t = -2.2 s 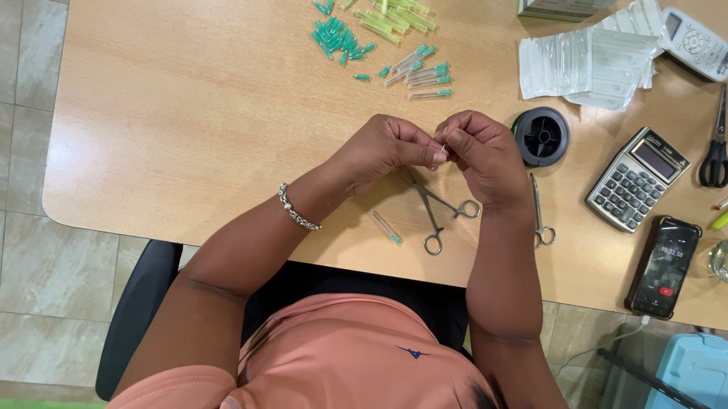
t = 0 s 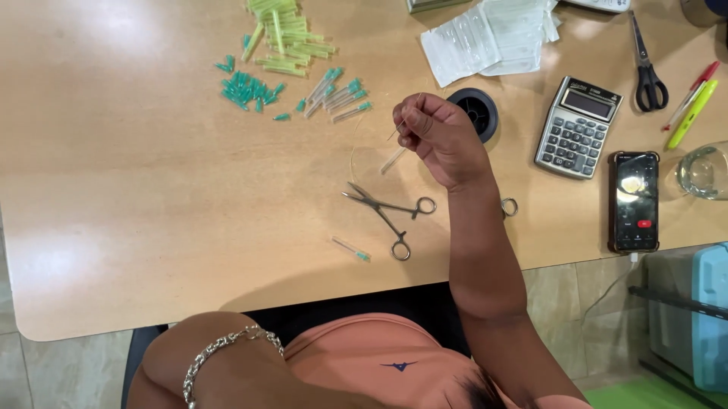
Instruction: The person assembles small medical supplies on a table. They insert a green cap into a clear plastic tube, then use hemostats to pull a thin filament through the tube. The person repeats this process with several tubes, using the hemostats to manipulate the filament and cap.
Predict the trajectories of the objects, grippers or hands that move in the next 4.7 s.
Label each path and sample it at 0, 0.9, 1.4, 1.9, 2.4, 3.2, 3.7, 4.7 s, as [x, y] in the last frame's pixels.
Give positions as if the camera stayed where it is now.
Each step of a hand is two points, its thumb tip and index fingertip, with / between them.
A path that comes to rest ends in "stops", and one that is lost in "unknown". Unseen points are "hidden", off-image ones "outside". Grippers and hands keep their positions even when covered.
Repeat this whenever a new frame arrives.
fine needle with thin green filament: [394, 133] [373, 150] [373, 146] [377, 147] [375, 148] [375, 150] [376, 149] [364, 134]
right hand: [406, 110]/[405, 114] [374, 138]/[376, 136] [382, 131]/[380, 130] [381, 130]/[382, 134] [375, 130]/[377, 137] [377, 137]/[378, 140] [375, 139]/[377, 141] [408, 253]/[409, 210]

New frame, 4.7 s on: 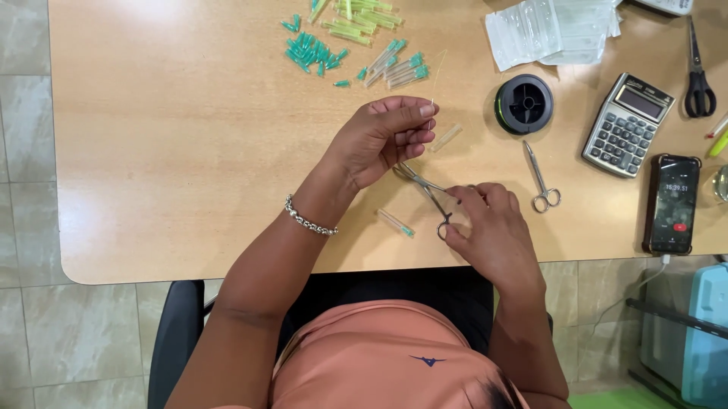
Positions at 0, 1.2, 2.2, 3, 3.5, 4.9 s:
steel hemostat forceps: [431, 193] [542, 134] [553, 136] [461, 179] stops
fine needle with thin green filament: [433, 103] [456, 158] [457, 145] [464, 147] [464, 145] [457, 134]
left hand: [431, 110]/[433, 109] [453, 167]/[454, 158] [454, 151]/[452, 143] [458, 156]/[460, 148] [452, 156]/[457, 148] [448, 144]/[452, 137]
right hand: [449, 232]/[454, 190] [459, 152]/[496, 145] [521, 139]/[501, 154] [500, 235]/[432, 222] [495, 232]/[438, 230] [503, 220]/[428, 224]

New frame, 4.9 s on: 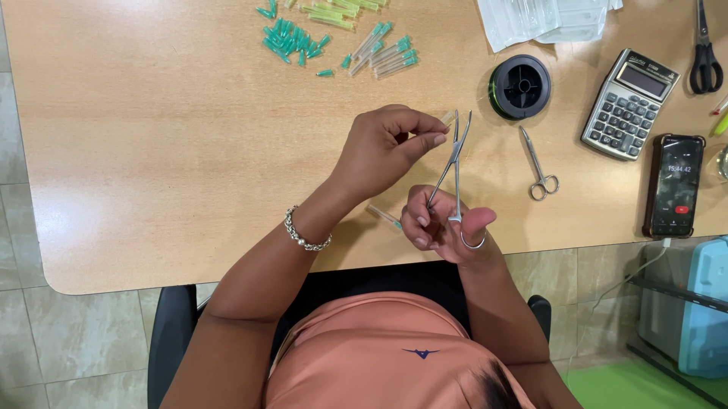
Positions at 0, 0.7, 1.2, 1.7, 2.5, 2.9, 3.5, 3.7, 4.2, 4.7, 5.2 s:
steel hemostat forceps: [452, 174] [451, 167] [451, 166] [449, 166] [448, 165] [448, 166] [450, 167] [450, 167] [451, 167] [448, 167] [483, 182]
right hand: [500, 216]/[422, 221] [499, 209]/[426, 215] [486, 205]/[436, 222] [490, 204]/[433, 221] [481, 197]/[438, 223] [480, 198]/[442, 225] [486, 198]/[445, 226] [487, 200]/[445, 227] [478, 200]/[447, 227] [474, 200]/[445, 227] [438, 233]/[453, 190]

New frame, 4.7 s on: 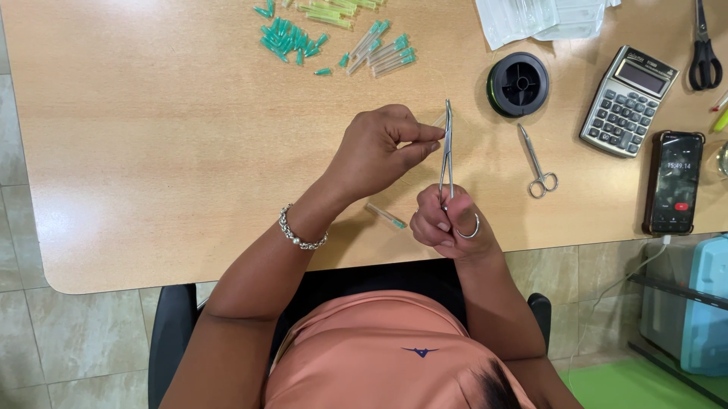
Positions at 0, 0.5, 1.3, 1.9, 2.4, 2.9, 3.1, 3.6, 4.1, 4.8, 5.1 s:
steel hemostat forceps: [447, 166] [482, 182] [493, 179] stops
fine needle with thin green filament: [447, 127] [437, 127] [434, 128] [422, 105] [419, 104] [438, 105] [428, 103] [436, 111] [428, 112] [422, 97] [410, 101]
left hand: [434, 144]/[445, 132] [435, 137]/[444, 118] [432, 135]/[432, 125] [418, 121]/[419, 112] [415, 111]/[421, 99] [424, 120]/[431, 107] [405, 115]/[412, 94] [414, 119]/[422, 102] [406, 115]/[412, 101] [393, 108]/[404, 91] [404, 108]/[410, 96]
right hand: [472, 198]/[444, 225] [437, 230]/[451, 188] [490, 197]/[500, 150] [429, 91]/[431, 95] [420, 94]/[419, 96] [439, 87]/[434, 89] [439, 87]/[438, 83] [445, 93]/[438, 84] [435, 94]/[433, 85] [434, 95]/[431, 85] [422, 107]/[424, 93]

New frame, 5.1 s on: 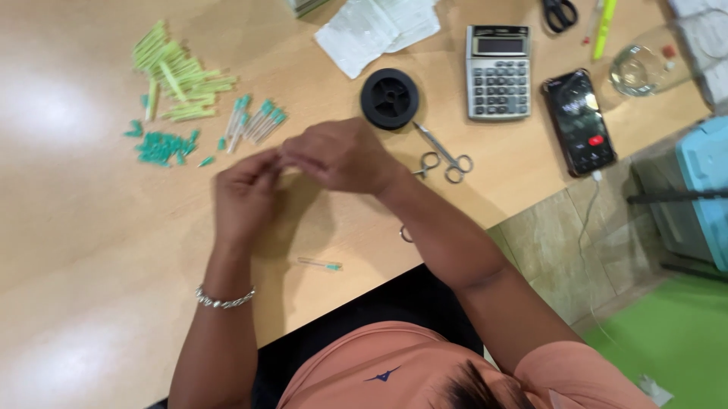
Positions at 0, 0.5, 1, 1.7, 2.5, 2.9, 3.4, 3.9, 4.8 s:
fine needle with thin green filament: [281, 158] [279, 150] [276, 147] [278, 146] [287, 184] [284, 172] [278, 159] [280, 156] [290, 157]
left hand: [283, 163]/[285, 151] [274, 161]/[278, 142] [272, 151]/[266, 132] [278, 159]/[280, 142] [287, 190]/[275, 159] [287, 184]/[272, 152] [283, 162]/[276, 149] [281, 162]/[280, 156] [285, 159]/[286, 156]
right hand: [287, 161]/[285, 149] [292, 144]/[287, 150] [289, 146]/[290, 155] [287, 149]/[288, 152] [288, 189]/[282, 182] [283, 170]/[282, 168] [278, 154]/[280, 154] [277, 152]/[278, 149] [297, 168]/[279, 136]

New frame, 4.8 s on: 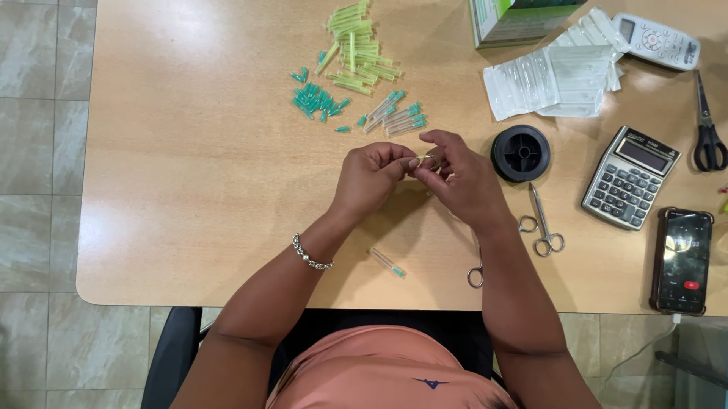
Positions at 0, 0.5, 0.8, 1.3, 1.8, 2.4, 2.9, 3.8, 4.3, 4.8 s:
clear plastic tube: hidden hidden hidden [439, 191] [439, 191] [433, 156] [436, 154] [434, 154] [436, 167] [433, 161]
fine needle with thin green filament: [421, 160] [409, 171] [407, 166] [416, 163] [468, 131] [458, 135] [438, 143] [430, 148] [427, 156] [428, 149]
left hand: [415, 160]/[416, 157] [406, 170]/[406, 168] [401, 168]/[405, 167] [415, 166]/[411, 165] [406, 154]/[405, 156] [412, 161]/[417, 156] [403, 161]/[427, 143] [401, 158]/[425, 142] [403, 159]/[420, 153] [412, 153]/[428, 144]
right hand: [420, 172]/[424, 138] [406, 184]/[404, 151] [408, 170]/[406, 160] [424, 154]/[419, 159] [481, 125]/[474, 128] [467, 131]/[463, 131] [444, 140]/[443, 141] [433, 145]/[435, 145] [425, 159]/[428, 146] [436, 151]/[437, 142]

